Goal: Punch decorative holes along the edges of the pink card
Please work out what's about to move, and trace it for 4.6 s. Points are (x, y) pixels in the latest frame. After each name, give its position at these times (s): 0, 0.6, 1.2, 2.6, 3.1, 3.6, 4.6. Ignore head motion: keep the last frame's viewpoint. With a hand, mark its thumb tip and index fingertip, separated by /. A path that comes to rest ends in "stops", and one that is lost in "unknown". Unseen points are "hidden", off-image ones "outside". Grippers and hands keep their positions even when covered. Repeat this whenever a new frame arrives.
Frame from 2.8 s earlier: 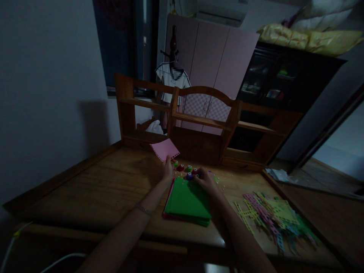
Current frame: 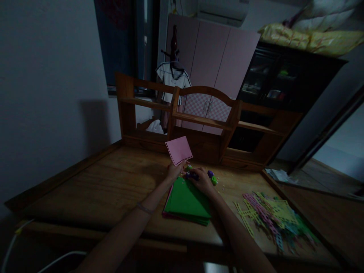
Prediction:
pink card: (179, 150) (181, 150) (177, 149) (179, 148) (183, 151) (187, 153) (194, 156)
green craft punch: (189, 168) (189, 168) (189, 168) hidden (208, 159) (212, 166) (203, 174)
right hand: (191, 179)/(190, 171) (192, 178)/(190, 171) (191, 178)/(190, 170) (190, 167)/(189, 166) (208, 160)/(209, 158) (210, 167)/(211, 163) (205, 169)/(202, 174)

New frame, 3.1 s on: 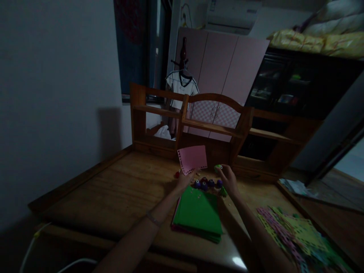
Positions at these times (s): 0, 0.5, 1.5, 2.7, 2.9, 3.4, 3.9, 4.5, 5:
pink card: (192, 159) (196, 160) (203, 164) (208, 168) (209, 167) (209, 168) (205, 169) stops
green craft punch: (218, 168) (222, 176) (213, 183) (211, 187) (211, 187) (209, 187) stops
right hand: (218, 169)/(219, 166) (221, 177)/(221, 172) (215, 179)/(212, 184) (212, 182)/(209, 186) (212, 182)/(209, 184) (210, 183)/(208, 186) (210, 187)/(207, 186) (209, 183)/(206, 184) (209, 182)/(206, 185)

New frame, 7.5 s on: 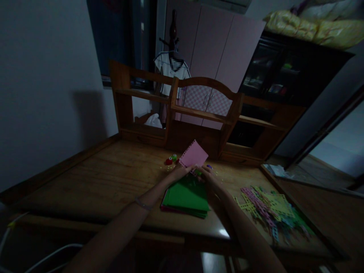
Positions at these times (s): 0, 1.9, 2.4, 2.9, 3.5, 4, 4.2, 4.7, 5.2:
green craft punch: hidden (207, 162) (205, 163) (204, 164) (202, 166) (201, 169) (201, 169) stops

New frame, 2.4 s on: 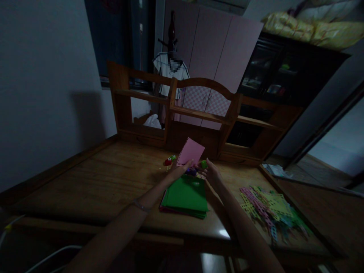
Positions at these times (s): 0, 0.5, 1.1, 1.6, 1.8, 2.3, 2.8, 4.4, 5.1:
green craft punch: (204, 164) (203, 164) (201, 167) (200, 169) (200, 170) (199, 170) (198, 172) (198, 172) (201, 170)
left hand: (193, 161)/(192, 158) (193, 161)/(192, 157) (192, 162)/(192, 156) (193, 162)/(192, 156) (193, 163)/(193, 156) (194, 164)/(195, 158) (195, 166)/(195, 162) (196, 166)/(196, 163) (196, 168)/(196, 165)
right hand: (207, 160)/(203, 164) (208, 160)/(203, 164) (204, 162)/(200, 167) (202, 164)/(199, 169) (201, 165)/(199, 169) (199, 166)/(197, 169) (198, 167)/(195, 169) (198, 169)/(196, 171) (197, 170)/(195, 169)

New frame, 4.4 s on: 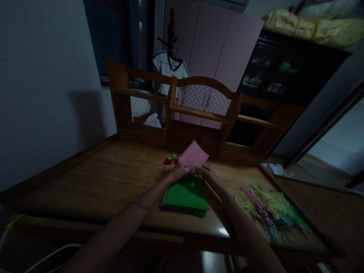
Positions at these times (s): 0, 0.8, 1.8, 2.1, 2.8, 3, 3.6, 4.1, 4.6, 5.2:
green craft punch: (198, 171) (201, 169) (203, 166) (207, 164) (207, 164) (204, 162) (195, 170) stops
left hand: (196, 165)/(196, 162) (196, 167)/(196, 164) (194, 162)/(193, 160) (194, 162)/(192, 159) (194, 162)/(192, 161) (192, 160)/(190, 164) (192, 159)/(188, 168) stops
right hand: (198, 168)/(196, 169) (197, 169)/(195, 168) (206, 160)/(204, 168) (212, 157)/(206, 168) (211, 158)/(206, 168) (207, 160)/(205, 165) (197, 166)/(194, 168) stops

